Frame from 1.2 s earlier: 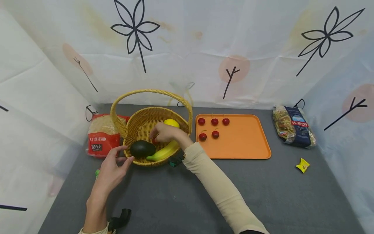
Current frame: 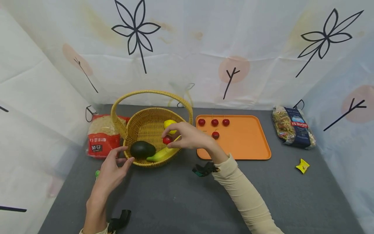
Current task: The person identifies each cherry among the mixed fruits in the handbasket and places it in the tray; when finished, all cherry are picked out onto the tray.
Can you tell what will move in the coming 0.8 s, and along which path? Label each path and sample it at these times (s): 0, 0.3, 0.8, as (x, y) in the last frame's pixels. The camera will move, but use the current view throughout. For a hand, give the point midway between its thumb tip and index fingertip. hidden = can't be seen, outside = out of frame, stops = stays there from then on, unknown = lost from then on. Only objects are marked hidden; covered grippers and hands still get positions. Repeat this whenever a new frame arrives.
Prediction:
red cherry: (167, 140) (198, 141) hidden
right hand: (164, 144) (194, 145) unknown

